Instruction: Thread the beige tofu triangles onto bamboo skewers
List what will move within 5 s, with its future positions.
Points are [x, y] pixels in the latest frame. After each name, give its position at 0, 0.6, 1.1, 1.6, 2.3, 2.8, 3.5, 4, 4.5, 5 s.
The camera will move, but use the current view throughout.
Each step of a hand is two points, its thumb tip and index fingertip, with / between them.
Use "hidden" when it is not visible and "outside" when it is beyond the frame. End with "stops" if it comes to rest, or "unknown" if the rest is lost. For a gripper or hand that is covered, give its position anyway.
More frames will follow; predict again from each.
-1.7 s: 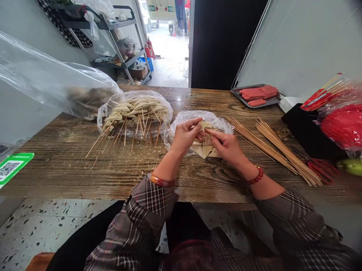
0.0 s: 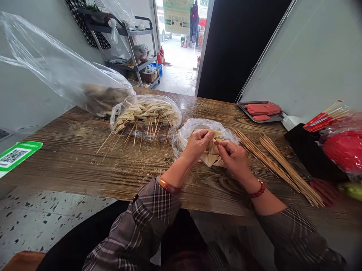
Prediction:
bamboo skewer: [218, 142] [216, 141] [216, 136] [229, 136] [225, 138] [216, 141] [217, 145] stops
beige tofu triangle: [216, 135] [216, 136] [218, 136] [225, 131] [222, 133] [214, 139] [215, 142] stops
beige tofu triangle: hidden hidden hidden hidden [206, 128] [208, 128] [199, 125] [198, 125] [198, 125] [200, 127]
left hand: [218, 132]/[214, 142] [216, 131]/[210, 141] [219, 132]/[213, 144] [205, 142]/[210, 138] [201, 125]/[198, 126] [206, 129]/[202, 128] [195, 125]/[197, 121] [196, 125]/[197, 119] [196, 125]/[198, 120] [199, 126]/[199, 122]
right hand: [217, 146]/[213, 146] [217, 146]/[213, 145] [218, 145]/[213, 143] [230, 139]/[225, 136] [226, 142]/[221, 140] [220, 147]/[215, 145] [221, 149]/[215, 147] stops

